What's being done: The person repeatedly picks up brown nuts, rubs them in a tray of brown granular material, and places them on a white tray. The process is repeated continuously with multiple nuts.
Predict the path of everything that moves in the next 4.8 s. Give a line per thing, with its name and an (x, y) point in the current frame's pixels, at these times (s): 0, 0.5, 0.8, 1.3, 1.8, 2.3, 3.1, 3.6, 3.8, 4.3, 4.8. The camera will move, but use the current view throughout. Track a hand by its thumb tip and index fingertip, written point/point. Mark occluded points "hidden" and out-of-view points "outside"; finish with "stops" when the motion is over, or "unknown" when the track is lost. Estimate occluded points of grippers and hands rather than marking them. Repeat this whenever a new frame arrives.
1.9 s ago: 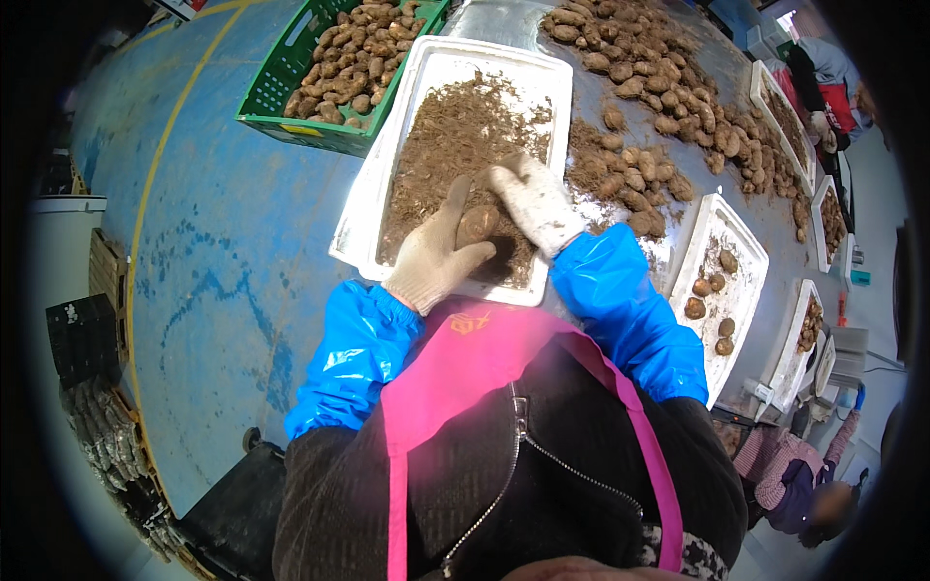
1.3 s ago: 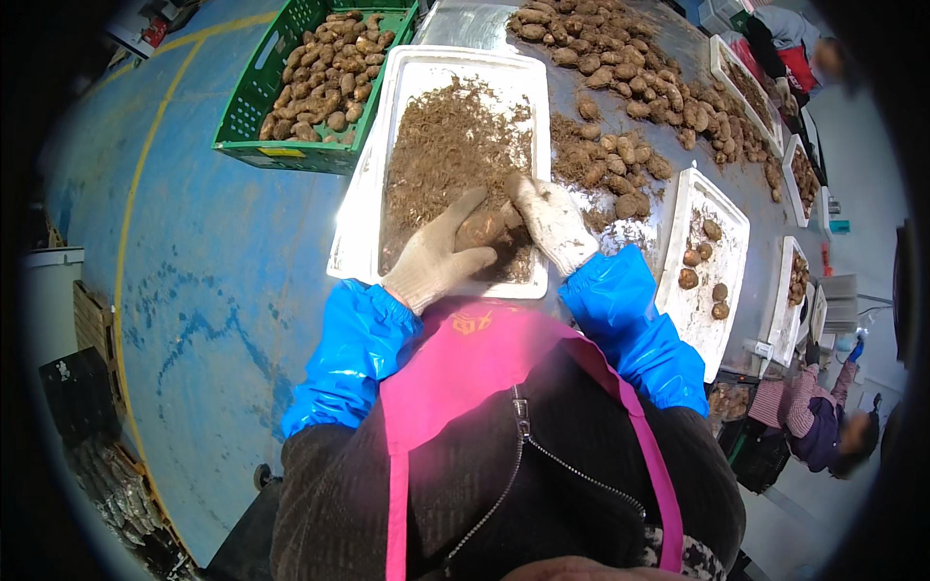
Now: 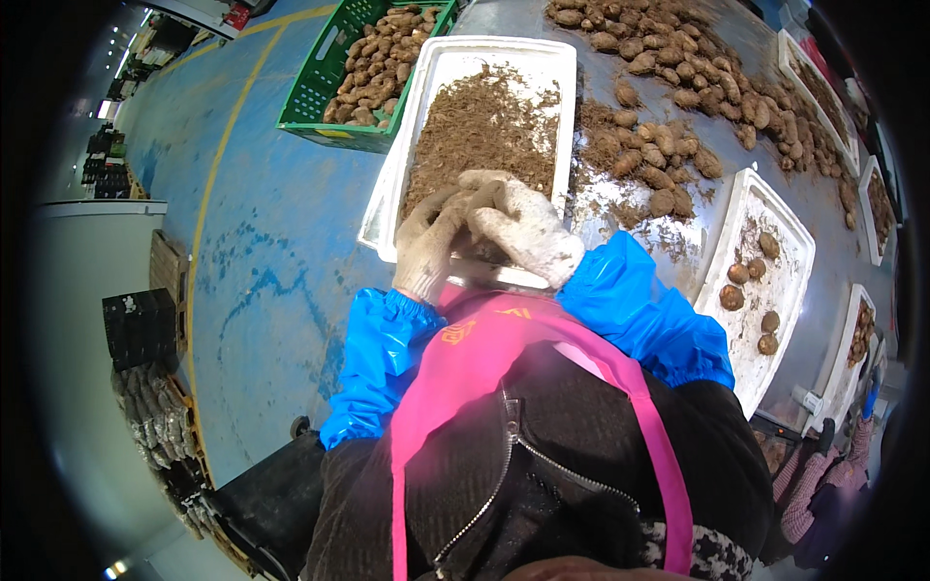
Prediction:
brown oval taro root: (474, 218) (477, 223) (483, 212) (478, 226) (488, 205) (490, 205) (772, 246) (782, 223) stops
orange-brown elongated taro root: (626, 164) (626, 164) (626, 164) (626, 164) (626, 164) (626, 164) (626, 164) (578, 171) (557, 175) (500, 187) (467, 179)
left hand: (455, 206)/(458, 189) (440, 206)/(454, 215) (434, 208)/(444, 201) (458, 196)/(473, 201) (463, 205)/(484, 208) (476, 223)/(479, 194) (457, 223)/(464, 219) (478, 235)/(485, 229) (483, 229)/(490, 224) (503, 206)/(494, 167) (451, 187)/(467, 161)
right hand: (475, 215)/(464, 197) (484, 235)/(460, 207) (502, 185)/(459, 216) (468, 235)/(463, 218) (494, 231)/(481, 175) (500, 229)/(488, 172) (761, 245)/(781, 241) (623, 171)/(624, 142) (631, 174)/(640, 147) (517, 187)/(508, 164) (525, 200)/(518, 189)

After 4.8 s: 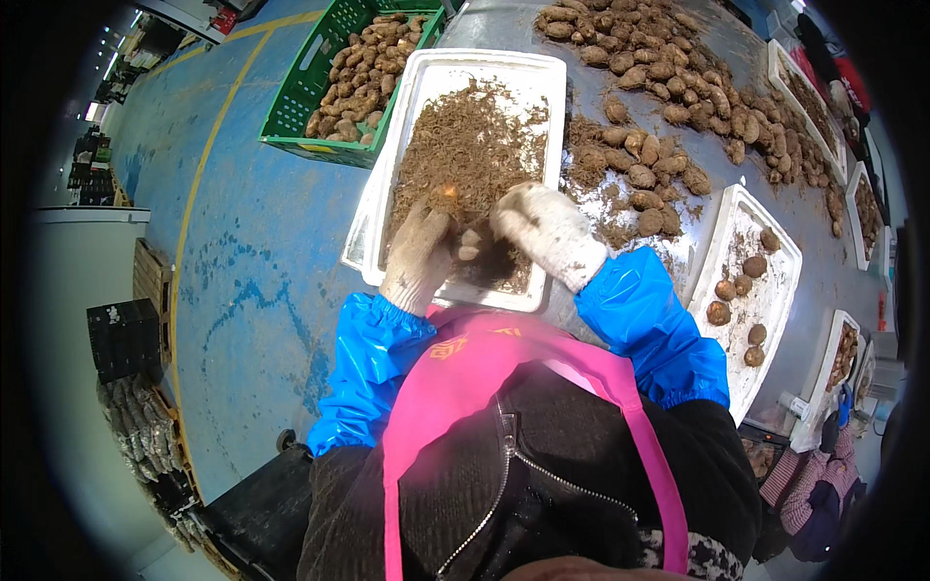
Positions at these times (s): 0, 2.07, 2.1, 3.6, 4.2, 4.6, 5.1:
orange-brown elongated taro root: (453, 200) (462, 223) (469, 225) (469, 224) (483, 251) (465, 232) (474, 236)
left hand: (438, 211)/(453, 182) (474, 243)/(459, 215) (478, 247)/(463, 218) (474, 245)/(457, 188) (478, 273)/(481, 230) (465, 250)/(460, 209) (482, 254)/(471, 216)
right hand: (512, 221)/(504, 209) (476, 206)/(467, 200) (479, 203)/(470, 200) (491, 195)/(480, 189) (478, 205)/(488, 195) (490, 218)/(476, 217) (472, 201)/(493, 195)

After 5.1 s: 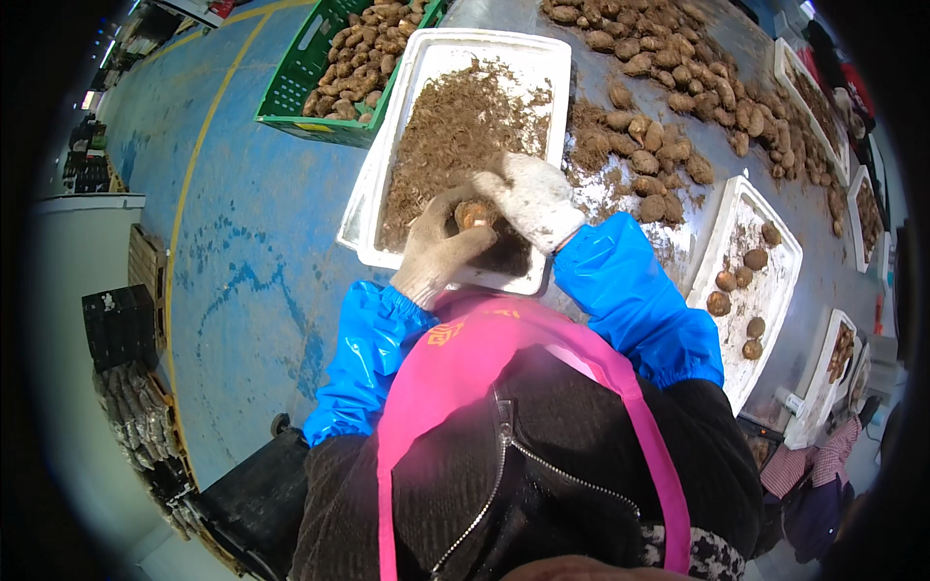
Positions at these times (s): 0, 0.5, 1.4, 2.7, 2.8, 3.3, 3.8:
orange-brown elongated taro root: (474, 216) (468, 219) (467, 221) (466, 225) (459, 222) (445, 212) (446, 208)
left hand: (482, 235)/(471, 197) (481, 241)/(450, 172) (473, 246)/(445, 167) (472, 254)/(449, 172) (468, 252)/(447, 177) (438, 219)/(439, 183) (420, 201)/(441, 170)
right hand: (473, 181)/(494, 176) (476, 197)/(481, 189) (487, 196)/(485, 185) (481, 200)/(480, 193) (502, 178)/(502, 175) (498, 188)/(491, 170) (487, 183)/(487, 172)

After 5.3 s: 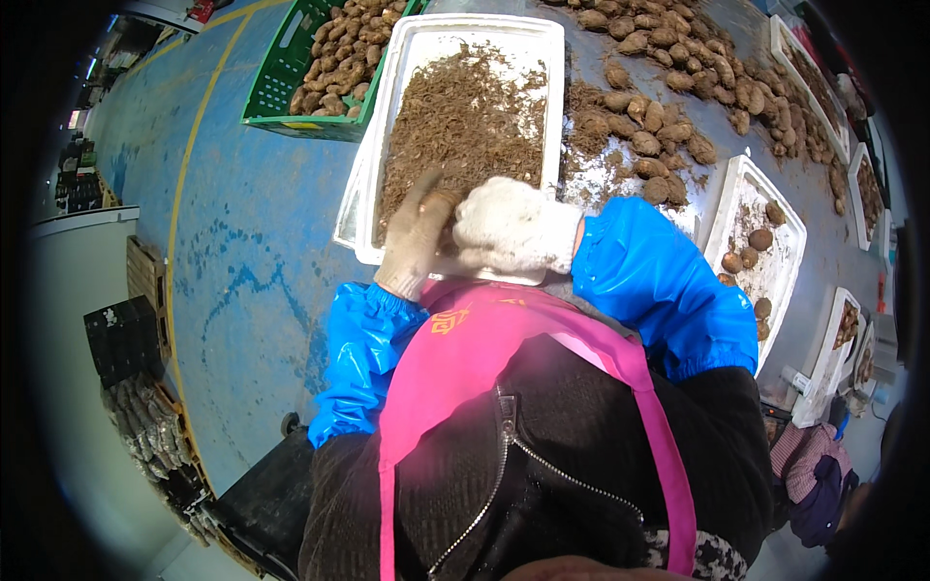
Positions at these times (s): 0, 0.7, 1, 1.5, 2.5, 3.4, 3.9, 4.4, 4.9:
orange-brown elongated taro root: (449, 212) (445, 198) (442, 198) (445, 199) (438, 197) (457, 201) (458, 185) (448, 186) (454, 167)
left hand: (449, 203)/(439, 181) (418, 189)/(445, 179) (412, 188)/(444, 171) (420, 192)/(458, 181) (402, 193)/(453, 183) (437, 196)/(459, 195) (435, 198)/(432, 170) (418, 178)/(424, 165) (428, 182)/(424, 171)
right hand: (470, 262)/(478, 243) (470, 180)/(480, 167) (463, 194)/(452, 166) (460, 185)/(461, 154) (486, 159)/(480, 138) (474, 173)/(469, 149) (473, 203)/(454, 161) (456, 194)/(445, 173) (470, 176)/(454, 151)

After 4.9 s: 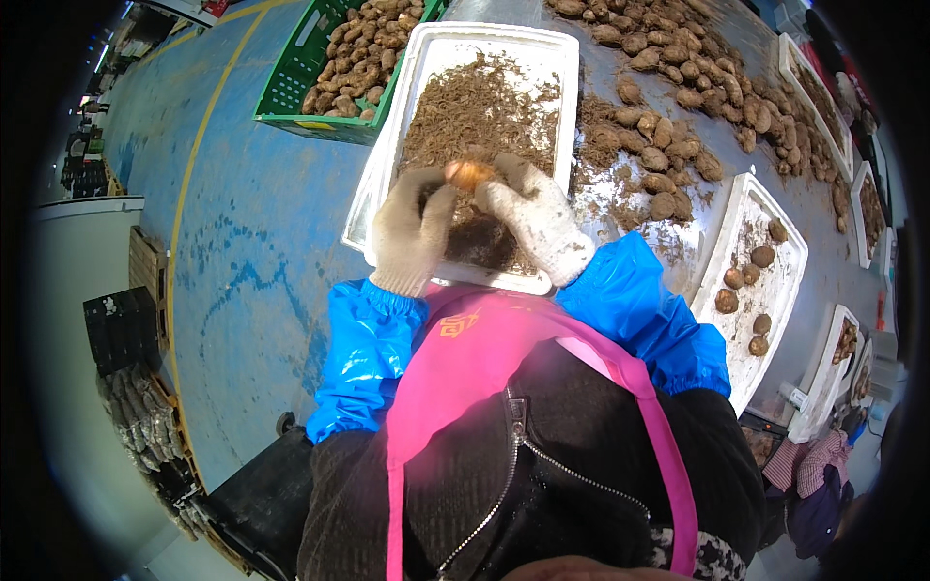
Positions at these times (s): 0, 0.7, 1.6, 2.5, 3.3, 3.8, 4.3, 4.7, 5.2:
orange-brown elongated taro root: (468, 174) (471, 181) (470, 187) (474, 195) (473, 242) (479, 211) (481, 224) (472, 216) (480, 214)
left hand: (442, 188)/(438, 177) (449, 203)/(434, 205) (419, 191)/(422, 196) (395, 174)/(398, 164) (446, 208)/(443, 205) (453, 227)/(456, 200) (477, 241)/(472, 206) (472, 239)/(468, 192) (466, 242)/(468, 192)
right hand: (484, 184)/(468, 159) (484, 195)/(482, 165) (492, 186)/(463, 186) (490, 200)/(473, 193) (491, 242)/(471, 230) (494, 233)/(475, 193) (500, 189)/(498, 182) (503, 205)/(491, 169) (503, 222)/(494, 177)

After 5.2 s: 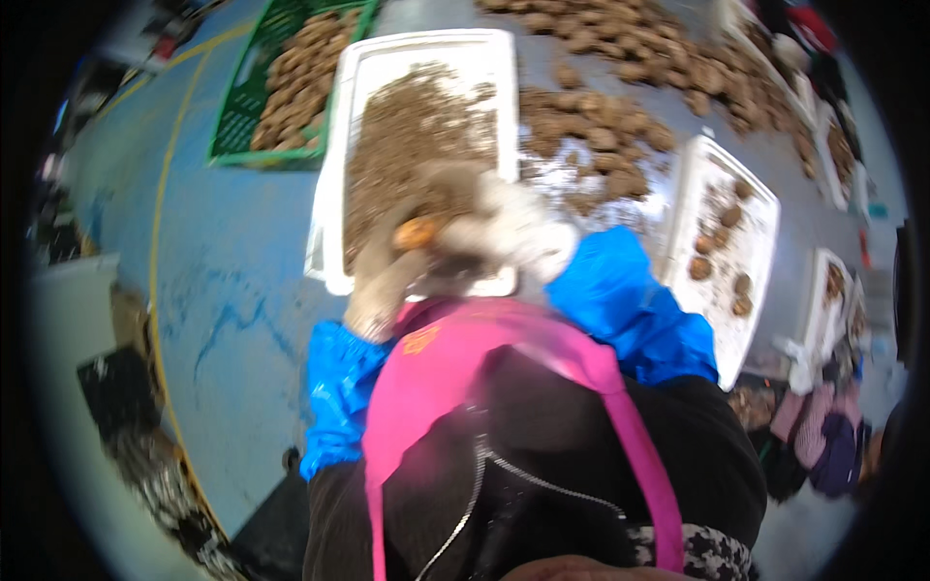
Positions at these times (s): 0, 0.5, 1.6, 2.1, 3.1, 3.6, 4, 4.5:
orange-brown elongated taro root: (420, 231) (695, 172) (736, 225) stops
hairy brown taro root: (542, 134) (542, 134) (482, 162) (381, 205) (413, 215) (417, 221) (415, 222) (401, 220)
left hand: (420, 258)/(416, 207) (379, 238)/(383, 231) (417, 208)/(417, 190) (354, 215)/(376, 189) (422, 236)/(405, 193) (424, 244)/(406, 196) (424, 246)/(411, 195) (400, 231)/(392, 197)
right hand: (450, 232)/(436, 188) (680, 170)/(688, 168) (495, 183)/(475, 142) (451, 190)/(434, 153) (424, 213)/(411, 198) (442, 192)/(437, 180) (434, 225)/(440, 212) (444, 206)/(435, 188)

